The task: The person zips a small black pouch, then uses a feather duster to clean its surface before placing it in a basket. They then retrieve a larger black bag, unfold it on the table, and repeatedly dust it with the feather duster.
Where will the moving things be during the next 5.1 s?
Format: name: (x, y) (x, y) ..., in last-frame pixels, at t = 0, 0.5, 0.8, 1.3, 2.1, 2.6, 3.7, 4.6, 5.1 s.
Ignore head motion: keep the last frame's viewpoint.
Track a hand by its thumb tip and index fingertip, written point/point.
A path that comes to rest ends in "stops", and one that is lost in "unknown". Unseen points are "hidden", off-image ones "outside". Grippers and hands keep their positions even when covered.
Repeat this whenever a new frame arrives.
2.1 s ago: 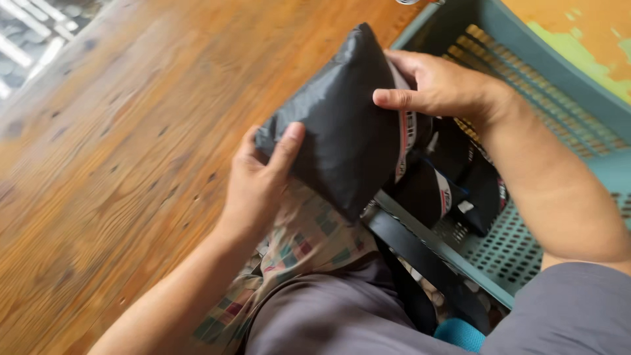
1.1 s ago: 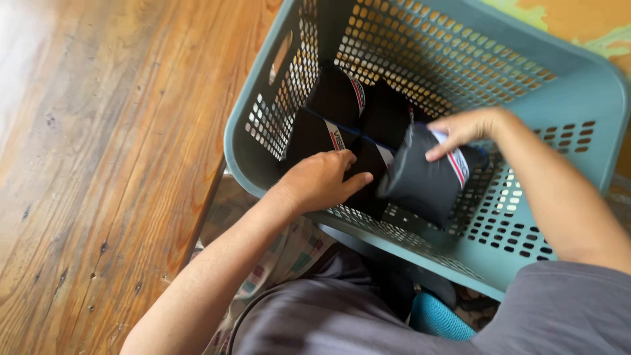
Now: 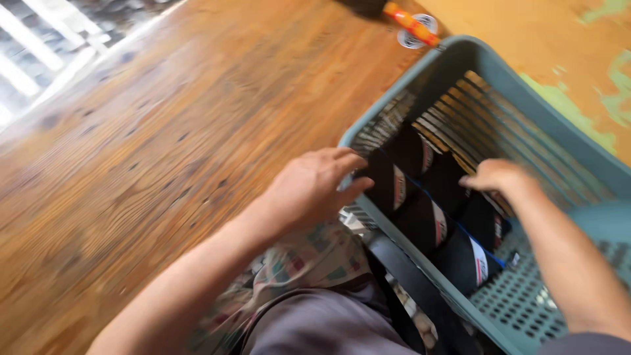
left hand: (371, 184)/(364, 167) (176, 242)/(133, 211) (54, 296)/(2, 283) outside outside outside outside outside outside
right hand: (458, 182)/(489, 191) (292, 148)/(299, 100) (108, 244)/(86, 199) (33, 252)/(18, 202) outside outside outside outside outside

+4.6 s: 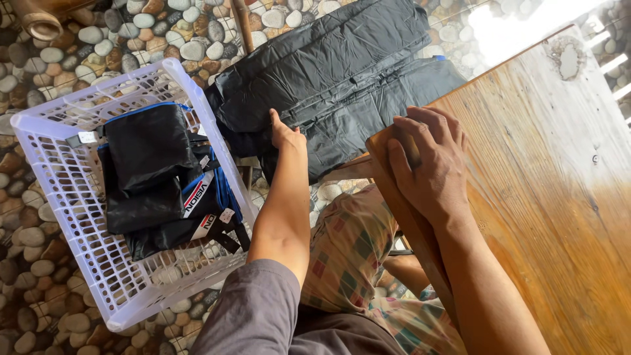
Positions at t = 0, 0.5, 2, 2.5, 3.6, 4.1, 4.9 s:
large folded black bag: (317, 64) (319, 58) (605, 244) outside outside stops
left hand: (271, 108)/(279, 126) (285, 67)/(298, 90) (438, 130)/(437, 119) (580, 233)/(573, 231) (589, 287)/outside (572, 288)/outside (598, 255)/(614, 197)
right hand: (391, 144)/(395, 119) (400, 144)/(405, 121) outside outside outside outside outside

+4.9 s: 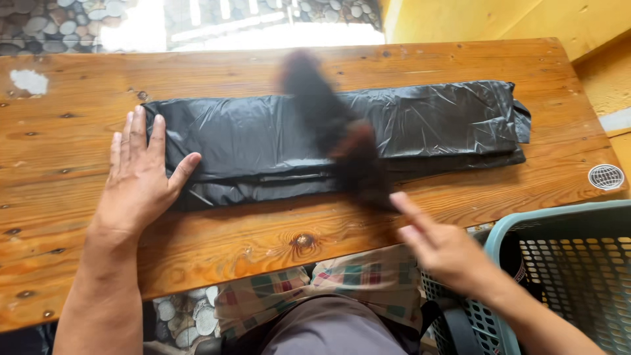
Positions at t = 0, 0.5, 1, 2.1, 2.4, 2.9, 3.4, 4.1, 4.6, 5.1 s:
large folded black bag: (330, 144) (330, 144) (330, 144) (339, 139) (340, 152) (340, 125) (337, 123) (332, 122) (340, 122) (340, 122)
feather duster with orange handle: (350, 148) (275, 215) (552, 94) (546, 84) (546, 84) (546, 84) (546, 84) (543, 79) (567, 69) (347, 127)
left hand: (194, 157)/(156, 116) (182, 150)/(148, 113) (204, 169)/(162, 117) (191, 147)/(196, 134) (172, 127)/(176, 116) (185, 71)/(183, 67) (210, 101)/(193, 76) (194, 94)/(157, 87) (193, 94)/(160, 79) (172, 85)/(162, 72)
right hand: (409, 236)/(399, 198) (360, 277)/(346, 235) (547, 160)/(567, 145) (480, 145)/(467, 131) (511, 110)/(502, 101) (428, 69)/(438, 50) (417, 91)/(414, 74) (548, 107)/(562, 111) (531, 132)/(546, 149) (342, 208)/(339, 176)

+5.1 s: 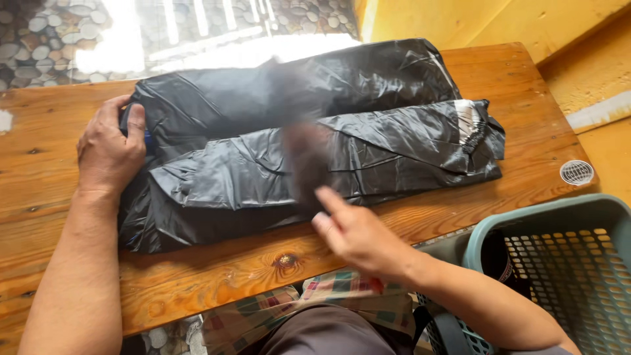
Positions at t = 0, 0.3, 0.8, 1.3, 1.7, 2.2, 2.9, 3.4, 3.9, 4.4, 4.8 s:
large folded black bag: (320, 143) (320, 143) (320, 143) (320, 143) (320, 143) (320, 143) (320, 143) (296, 143) (304, 145) (300, 146) (309, 148)
feather duster with orange handle: (308, 153) (379, 125) (236, 162) (456, 127) (280, 142) (518, 97) (519, 94) stops
left hand: (141, 112)/(130, 100) (148, 117)/(129, 100) (108, 103)/(122, 98) (121, 102)/(123, 96) (116, 105)/(119, 97) (160, 118)/(132, 91) (318, 226)/(322, 174) (309, 230)/(320, 192) (310, 237)/(318, 200) (306, 231)/(314, 187) (193, 153)/(167, 108)
right hand: (320, 225)/(316, 191) (412, 181)/(412, 160) (308, 231)/(291, 194) (436, 175)/(441, 162) (346, 213)/(333, 179) (525, 144)/(532, 122) (451, 173)/(448, 134) (483, 146)/(473, 134) (419, 78)/(435, 61) (441, 77)/(439, 61) (524, 144)/(540, 143)

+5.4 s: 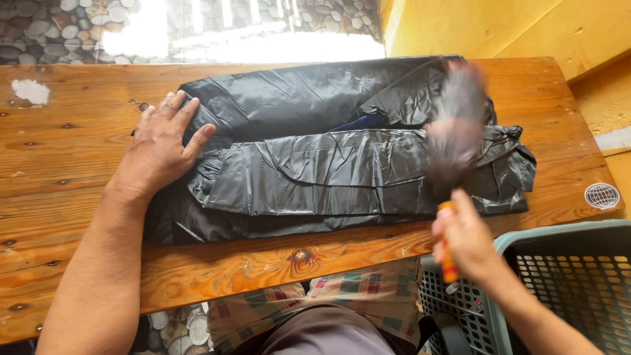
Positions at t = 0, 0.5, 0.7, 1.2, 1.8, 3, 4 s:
large folded black bag: (335, 148) (335, 148) (335, 148) (335, 148) (335, 148) (323, 143) (318, 143)
feather duster with orange handle: (455, 146) (311, 161) (252, 203) (375, 156) (374, 141) (560, 105) (560, 105)
left hand: (210, 131)/(195, 102) (179, 103)/(167, 79) (176, 101)/(165, 78) (187, 110)/(175, 86) (184, 107)/(166, 80) (281, 150)/(281, 153) (292, 136)/(287, 112)
right hand: (443, 215)/(448, 188) (342, 241)/(336, 202) (335, 260)/(320, 223) (409, 237)/(401, 203) (417, 213)/(414, 187) (504, 141)/(496, 123) (511, 104)/(516, 89)

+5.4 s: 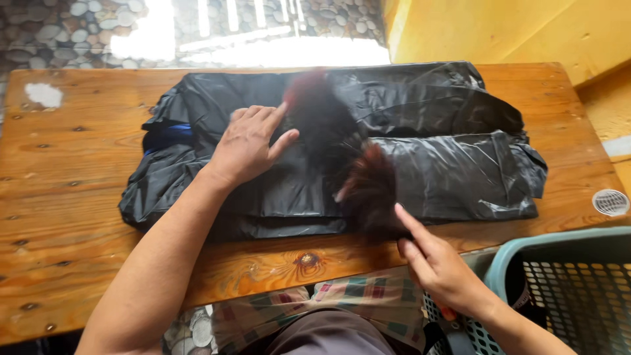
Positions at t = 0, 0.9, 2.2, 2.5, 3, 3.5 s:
feather duster with orange handle: (360, 176) (484, 138) (570, 111) stops
left hand: (295, 135)/(288, 105) (243, 100)/(232, 86) (208, 197)/(227, 178) (204, 154)/(208, 148) (212, 113)/(197, 107) (283, 100)/(249, 96)
right hand: (408, 241)/(402, 202) (490, 196)/(486, 177) (519, 207)/(503, 192) (543, 151)/(546, 151) (531, 84)/(551, 89) (516, 72)/(537, 81)

